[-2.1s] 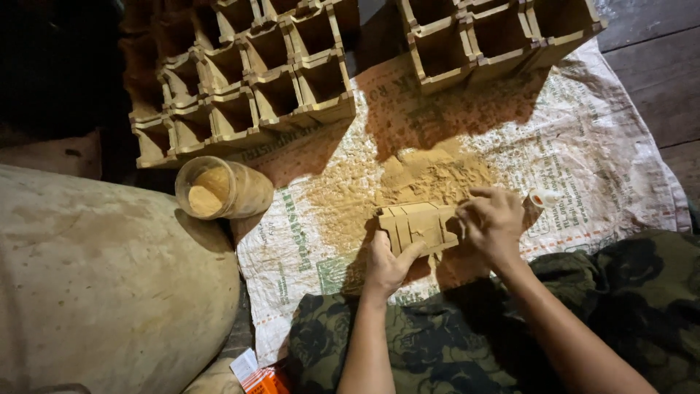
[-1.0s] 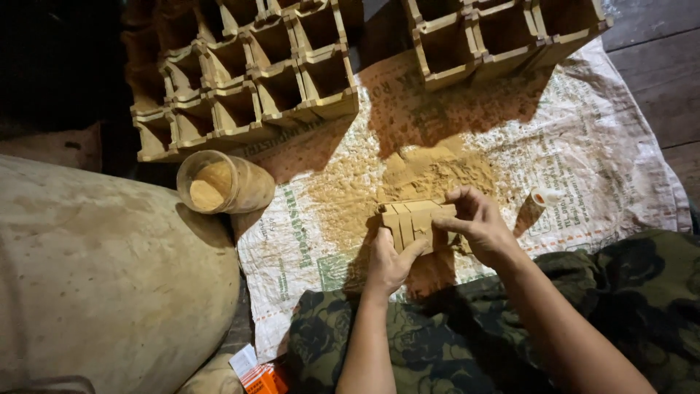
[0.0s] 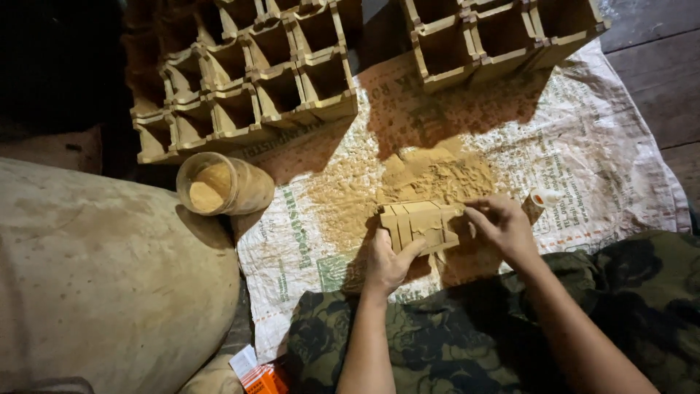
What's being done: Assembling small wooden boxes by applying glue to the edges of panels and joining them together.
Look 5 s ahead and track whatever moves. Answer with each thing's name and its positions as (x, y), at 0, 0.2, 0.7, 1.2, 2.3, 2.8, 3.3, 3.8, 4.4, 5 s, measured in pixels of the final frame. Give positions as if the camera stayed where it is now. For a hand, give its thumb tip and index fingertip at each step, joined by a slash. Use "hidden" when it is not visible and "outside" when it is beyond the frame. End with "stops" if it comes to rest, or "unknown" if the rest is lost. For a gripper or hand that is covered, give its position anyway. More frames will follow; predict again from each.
left hand: (419, 250)/(402, 241) (413, 251)/(400, 245) (423, 250)/(404, 249) (420, 250)/(403, 246) (422, 250)/(405, 244) (420, 254)/(404, 244) (414, 251)/(403, 239) (418, 250)/(400, 232) (421, 248)/(406, 229) (423, 251)/(401, 259)
right hand: (463, 212)/(463, 202) (466, 225)/(469, 220) (451, 211)/(453, 205) (446, 207)/(457, 196) (448, 216)/(454, 194) (469, 221)/(475, 219) (431, 207)/(434, 213) (425, 238)/(423, 227) (425, 240)/(419, 229) (465, 217)/(468, 221)

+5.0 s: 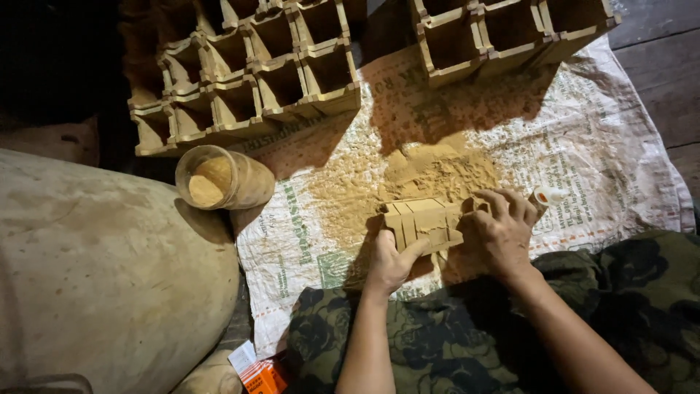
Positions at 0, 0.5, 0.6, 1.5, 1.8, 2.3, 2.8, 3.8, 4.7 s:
left hand: (426, 247)/(403, 256) (418, 245)/(403, 254) (412, 246)/(400, 254) (414, 247)/(399, 246) (410, 248)/(401, 247) (425, 245)/(406, 246) (414, 246)/(404, 246) (417, 249)/(402, 246) (422, 243)/(401, 249)
right hand: (468, 213)/(471, 217) (421, 210)/(426, 214) (417, 209)/(418, 213) (416, 238)/(416, 227) (417, 238)/(412, 232) (462, 228)/(467, 217) (427, 208)/(428, 211) (427, 232)/(421, 224) (435, 208)/(441, 211)

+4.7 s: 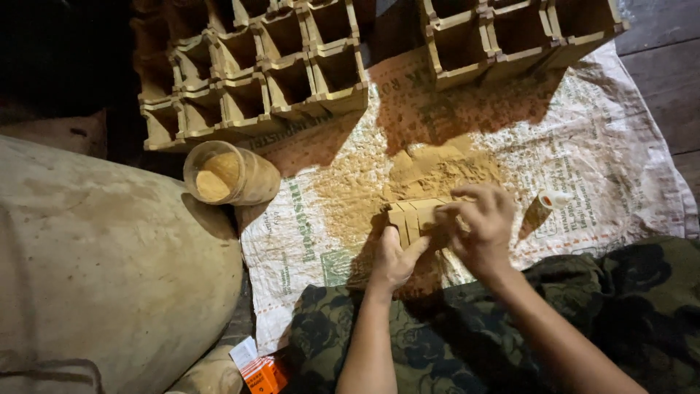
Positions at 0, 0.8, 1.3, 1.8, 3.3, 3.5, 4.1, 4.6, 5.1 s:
small white glue bottle: (551, 200) (551, 200) (551, 200) (551, 206) (460, 249) (455, 249) stops
left hand: (426, 242)/(405, 248) (411, 242)/(406, 242) (417, 241)/(410, 241) (427, 241)/(409, 242) (415, 243)/(409, 235) (417, 243)/(410, 238) (414, 240)/(410, 233) (430, 247)/(408, 239) (417, 252)/(410, 240)
right hand: (441, 207)/(447, 211) (406, 239)/(404, 222) (406, 242)/(402, 221) (535, 215)/(544, 210) (458, 265)/(462, 242) (452, 263)/(457, 241) (452, 272)/(452, 247) (445, 267)/(446, 248) (452, 267)/(451, 246)

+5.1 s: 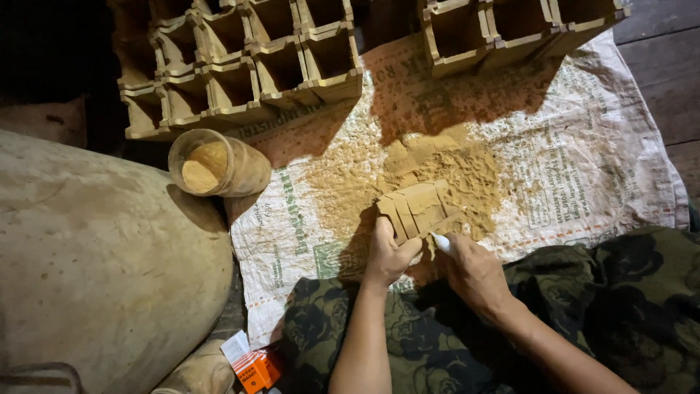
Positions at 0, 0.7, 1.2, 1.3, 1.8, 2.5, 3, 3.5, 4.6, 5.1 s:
small white glue bottle: (444, 244) (420, 222) (415, 226) (412, 227) (404, 226) stops
left hand: (410, 245)/(403, 234) (419, 245)/(404, 238) (424, 245)/(402, 237) (426, 240)/(405, 235) (418, 230)/(407, 226) stops
right hand: (445, 261)/(444, 240) (421, 232)/(425, 216) (420, 235)/(424, 221) (417, 235)/(420, 223) (411, 233)/(412, 222) (407, 229)/(407, 223) (407, 230)/(406, 226) (405, 231)/(404, 228) (407, 232)/(406, 226) (410, 230)/(411, 224)

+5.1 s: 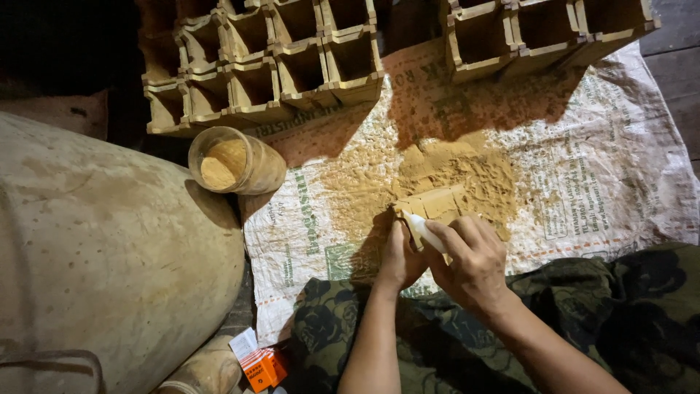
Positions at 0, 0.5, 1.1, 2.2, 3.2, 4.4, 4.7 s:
small white glue bottle: (427, 232) (432, 232) (444, 229) (459, 223) (475, 217) (429, 233) (431, 232)
left hand: (431, 233)/(422, 241) (442, 233)/(422, 234) (444, 245)/(423, 236) (436, 248)/(425, 237) (426, 252)/(416, 239) (442, 238)/(421, 234) (434, 241)/(418, 238)
right hand: (428, 235)/(429, 229) (435, 234)/(433, 229) (447, 228)/(446, 226) (459, 224)/(463, 220) (478, 217)/(478, 214) (433, 236)/(429, 227) (434, 233)/(431, 226)

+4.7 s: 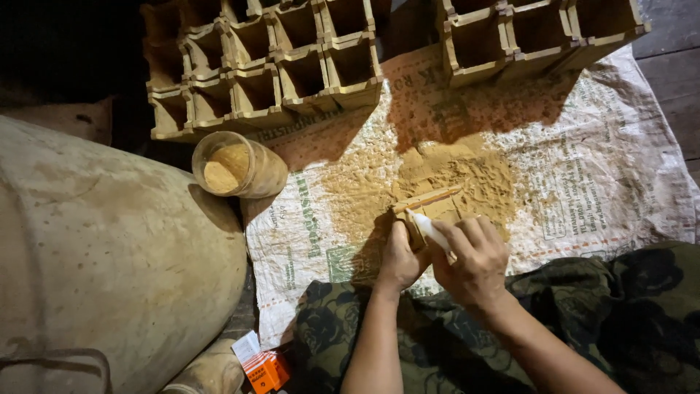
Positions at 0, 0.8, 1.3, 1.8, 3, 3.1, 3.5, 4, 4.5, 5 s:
small wooden box: (430, 213) (426, 221) (381, 214) (438, 255) (449, 268) (422, 260) (428, 244) (432, 243) stops
small white glue bottle: (432, 232) (588, 186) (568, 190) stops
left hand: (435, 241)/(418, 239) (445, 251)/(428, 237) (414, 260)/(382, 225) (456, 290)/(425, 245) (428, 276)/(419, 270) (408, 268)/(401, 269) (419, 247)/(385, 244) (438, 261)/(404, 258) (430, 261)/(408, 258) (430, 263)/(420, 259)
right hand: (435, 233)/(431, 226) (588, 184)/(595, 184) (639, 219)/(663, 176) (508, 263)/(506, 236) (497, 266)/(490, 282) (496, 250)/(488, 252) (476, 175)/(473, 164) (489, 208)/(492, 201) (478, 243)/(482, 225) (480, 240)/(480, 228)

